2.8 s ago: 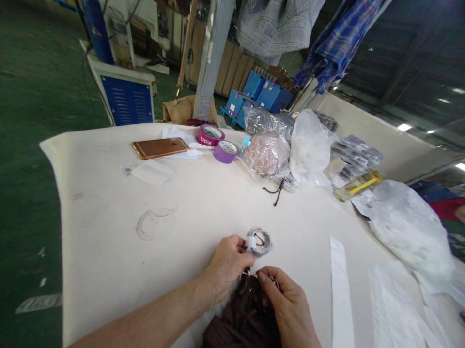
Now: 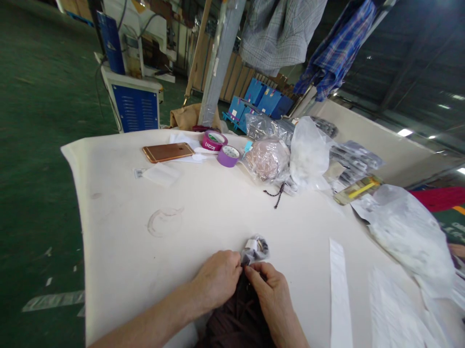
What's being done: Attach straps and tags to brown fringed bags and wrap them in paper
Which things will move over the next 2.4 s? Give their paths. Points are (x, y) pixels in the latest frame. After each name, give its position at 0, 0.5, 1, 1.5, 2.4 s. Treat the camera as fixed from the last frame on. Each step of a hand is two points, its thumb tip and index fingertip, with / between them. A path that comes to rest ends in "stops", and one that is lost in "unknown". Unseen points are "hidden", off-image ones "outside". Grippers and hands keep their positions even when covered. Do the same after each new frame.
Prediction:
left hand: (236, 268)/(236, 278) (218, 260)/(227, 259) (230, 263)/(235, 264) (234, 266)/(239, 266) (233, 267)/(236, 271)

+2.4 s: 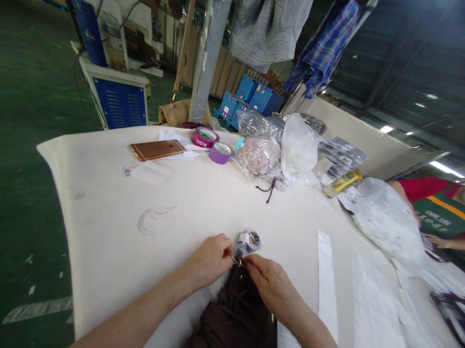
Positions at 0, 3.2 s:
brown fringed bag: (232, 311) outside
left hand: (227, 261)/(230, 264) (242, 285)/(235, 292)
right hand: (250, 262)/(241, 274) (243, 291)/(236, 296)

